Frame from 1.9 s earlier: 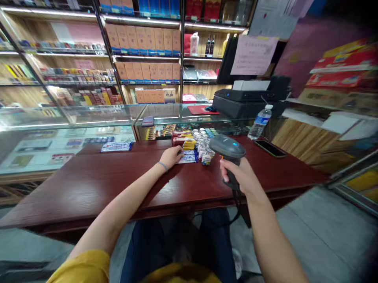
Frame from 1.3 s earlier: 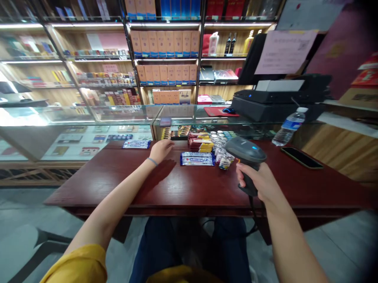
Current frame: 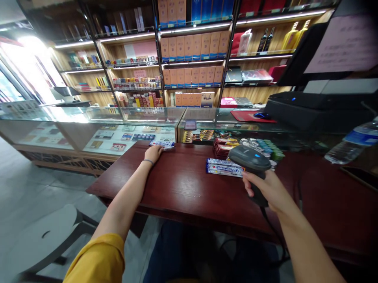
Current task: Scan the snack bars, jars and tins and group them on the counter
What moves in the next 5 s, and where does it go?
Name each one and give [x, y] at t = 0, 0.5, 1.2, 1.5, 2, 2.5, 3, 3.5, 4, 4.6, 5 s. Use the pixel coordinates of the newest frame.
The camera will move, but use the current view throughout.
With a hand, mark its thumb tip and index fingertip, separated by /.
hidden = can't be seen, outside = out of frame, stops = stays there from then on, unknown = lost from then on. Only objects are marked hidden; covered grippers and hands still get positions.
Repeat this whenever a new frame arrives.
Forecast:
gray handheld barcode scanner: [251, 164] [246, 169] [244, 177] [273, 176] [312, 184] [318, 185] [314, 184] [292, 177] [249, 168] [233, 164] [235, 164]
blue and white snack bar: [162, 145] [178, 151] [189, 154] [192, 145] [226, 161] [227, 164] [226, 164] [222, 164] stops
left hand: [163, 149]/[163, 150] [179, 149]/[179, 154] [190, 157]/[191, 153] [190, 150]/[192, 145] [216, 164]/[223, 164] [221, 168]/[226, 169] [222, 167]/[226, 167] [195, 155]/[198, 156] [160, 148]/[163, 143] [159, 147]/[162, 142] [161, 149]/[162, 148]
right hand: [240, 171]/[247, 182] [236, 175]/[244, 184] [235, 186]/[243, 189] [260, 181]/[267, 189] [290, 187]/[297, 201] [296, 190]/[299, 199] [294, 189]/[300, 200] [274, 182]/[278, 189] [238, 174]/[246, 184] [224, 171]/[231, 178] [225, 171]/[232, 177]

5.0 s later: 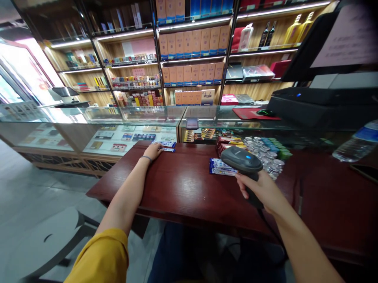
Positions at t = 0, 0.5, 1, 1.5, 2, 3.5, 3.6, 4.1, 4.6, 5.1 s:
gray handheld barcode scanner: [243, 166] [247, 167] [255, 168] [271, 177] [281, 183] [327, 194] [326, 194] [309, 186] [265, 173] [262, 171]
blue and white snack bar: [164, 146] [164, 146] [180, 138] [207, 150] [210, 152] [237, 165] [238, 165] [228, 162] stops
left hand: [163, 150]/[163, 148] [164, 150]/[165, 148] [180, 136]/[182, 139] [211, 147]/[209, 152] [214, 148]/[213, 152] [236, 178]/[236, 172] [238, 178]/[237, 172] [185, 144]/[186, 142] [158, 147]/[162, 143] [162, 147]/[164, 145]
right hand: [233, 173]/[239, 179] [236, 174]/[243, 182] [244, 175]/[253, 184] [261, 186]/[268, 188] [271, 192]/[278, 196] [306, 199]/[314, 211] [305, 199]/[314, 210] [289, 192]/[295, 201] [252, 179]/[262, 192] [246, 178]/[258, 190]

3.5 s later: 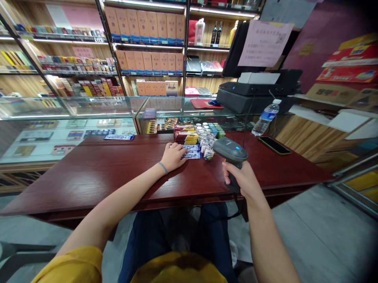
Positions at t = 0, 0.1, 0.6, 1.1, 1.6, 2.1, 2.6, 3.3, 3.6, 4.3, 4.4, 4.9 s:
gray handheld barcode scanner: [231, 156] [230, 155] [222, 152] [197, 148] [196, 147] [198, 148] [198, 150] [194, 152] [203, 151] [225, 151] stops
blue and white snack bar: [188, 148] [189, 148] [180, 146] [180, 146] [180, 146] [180, 146] [180, 146] [180, 146] [180, 146] hidden hidden hidden
blue and white snack bar: [119, 138] [119, 138] [119, 138] [119, 138] [122, 138] [120, 138] [141, 134] [152, 138] [155, 136] [188, 148] stops
left hand: [187, 158]/[187, 154] [188, 159]/[188, 153] [139, 135]/[141, 132] [112, 142]/[118, 136] [118, 141]/[122, 139] [117, 140]/[121, 140] [140, 134]/[142, 136] [150, 137]/[152, 139] [154, 137]/[155, 137] [182, 152]/[186, 148] stops
right hand: [221, 161]/[226, 169] [220, 162]/[225, 168] [211, 159]/[215, 165] [189, 155]/[196, 163] [185, 155]/[194, 163] [188, 155]/[196, 163] [189, 156]/[196, 162] [187, 161]/[194, 163] [194, 158]/[200, 161] [214, 158]/[219, 164] stops

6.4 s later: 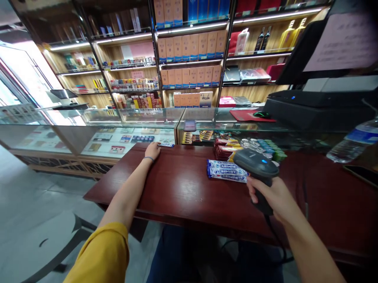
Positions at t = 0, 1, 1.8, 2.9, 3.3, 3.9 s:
gray handheld barcode scanner: [258, 169] [258, 170] [271, 180] [287, 183] [311, 188] [317, 190]
blue and white snack bar: [164, 145] [167, 149] [192, 147] [208, 147] [232, 158] [233, 165]
left hand: [160, 148]/[161, 144] [164, 150]/[165, 150] [190, 146]/[188, 149] [205, 144]/[205, 147] [223, 160]/[224, 157] [228, 163]/[227, 161]
right hand: [243, 175]/[252, 189] [244, 176]/[253, 189] [256, 187]/[264, 196] [272, 189]/[277, 195] [291, 192]/[297, 205] [297, 195]/[299, 202]

